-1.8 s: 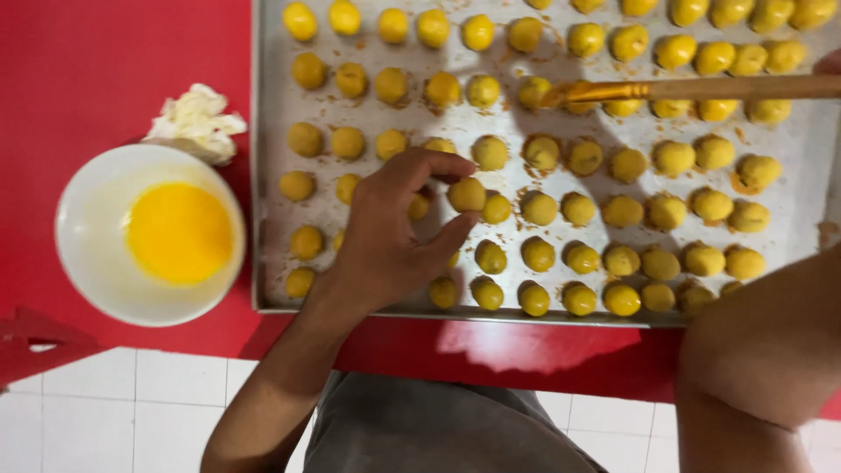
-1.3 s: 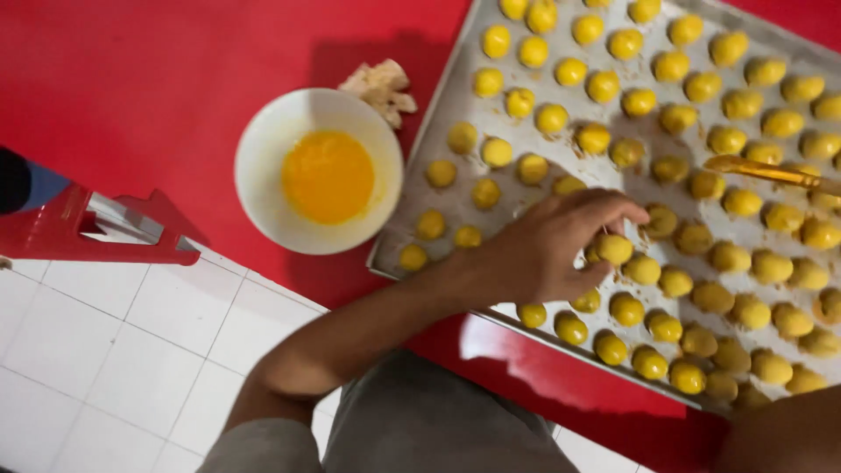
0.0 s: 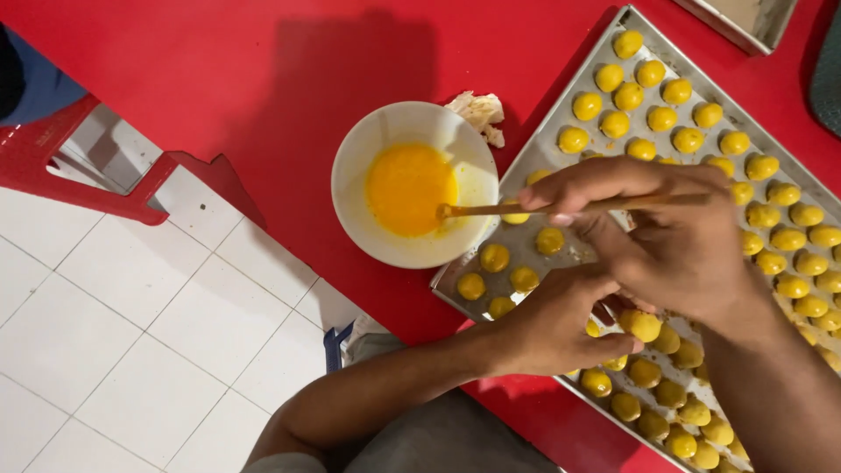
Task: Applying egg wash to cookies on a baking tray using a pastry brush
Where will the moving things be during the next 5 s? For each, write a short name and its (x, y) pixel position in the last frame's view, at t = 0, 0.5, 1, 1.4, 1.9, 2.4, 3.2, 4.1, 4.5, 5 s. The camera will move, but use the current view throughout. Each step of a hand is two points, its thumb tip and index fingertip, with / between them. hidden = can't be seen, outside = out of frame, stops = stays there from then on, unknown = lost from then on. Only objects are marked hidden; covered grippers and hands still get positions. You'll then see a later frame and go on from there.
wooden pastry brush: (578, 205) (591, 185) (648, 177) (783, 262) (826, 345) outside outside outside outside outside
round yellow cookie: (640, 325) (619, 323) (604, 278) (644, 258) (703, 284) (710, 274) (712, 301) (714, 302) (705, 299) (701, 292)
left hand: (640, 341)/(646, 308) (616, 338)/(626, 311) (606, 301)/(600, 264) (634, 274)/(621, 242) (693, 302)/(677, 263) (701, 294)/(686, 259) (706, 326)/(695, 283) (710, 324)/(704, 281) (698, 322)/(696, 275) (697, 314)/(689, 269)
right hand: (568, 206)/(552, 216) (579, 188)/(584, 186) (702, 183)/(714, 183) outside outside outside outside outside outside outside

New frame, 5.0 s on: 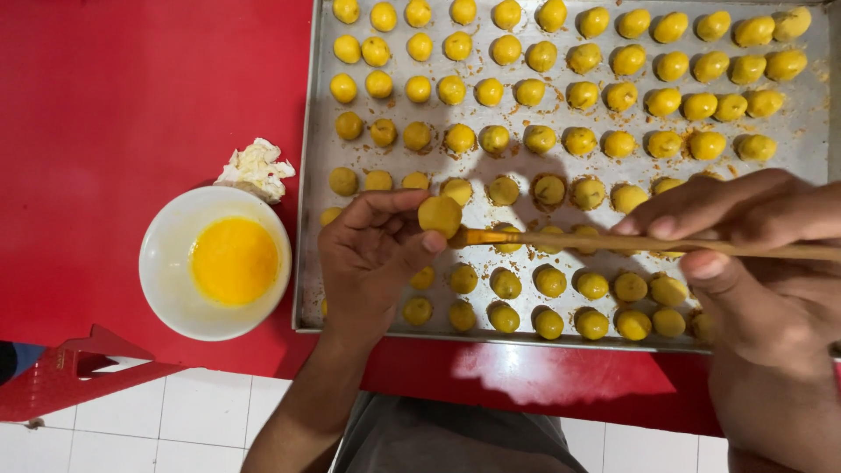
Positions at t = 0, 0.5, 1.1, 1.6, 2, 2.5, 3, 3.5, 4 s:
wooden pastry brush: (664, 244) (665, 241) (662, 244) (670, 234) (695, 220) (549, 222) (389, 226) (216, 229) (240, 178)
round yellow cookie: (439, 215) (469, 239) (446, 221) (438, 197) (479, 241) (463, 232) (451, 251) (384, 281) (359, 288)
left hand: (442, 240)/(420, 200) (468, 263)/(457, 220) (451, 243)/(426, 199) (446, 217)/(430, 179) (467, 259)/(501, 206) (460, 256)/(471, 205) (453, 268)/(453, 238) (393, 297)/(382, 266) (368, 305)/(355, 272)
right hand: (699, 255)/(741, 242) (733, 255)/(756, 265) (732, 253)/(755, 267) (720, 240)/(709, 237) (804, 231)/(752, 205) unknown

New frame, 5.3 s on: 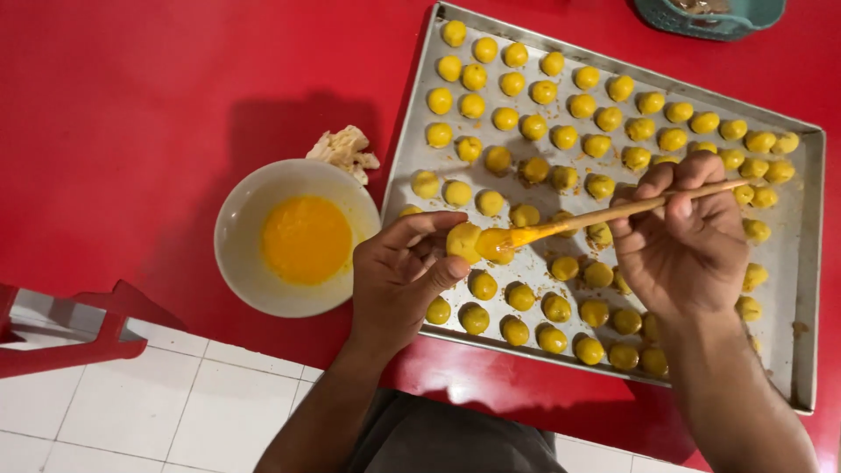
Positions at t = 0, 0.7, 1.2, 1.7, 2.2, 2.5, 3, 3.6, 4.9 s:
wooden pastry brush: (618, 212) (691, 246) (739, 247) (745, 245) (778, 251) (778, 258) (776, 261) (780, 267) (788, 252)
round yellow cookie: (464, 243) (511, 238) (555, 251) (546, 234) (589, 235) (586, 230) (581, 232) (581, 233) (583, 220)
left hand: (469, 264)/(458, 220) (520, 263)/(497, 218) (559, 271)/(547, 225) (550, 255)/(526, 209) (589, 250)/(586, 204) (583, 248)/(572, 196) (582, 252)/(567, 200) (581, 253)/(561, 201) (585, 243)/(573, 203)
right hand: (671, 202)/(684, 189) (716, 248)/(753, 232) (766, 250)/(817, 239) (751, 251)/(797, 238) (784, 259)/outside (811, 268)/outside (814, 273)/outside (817, 280)/outside (813, 263)/outside

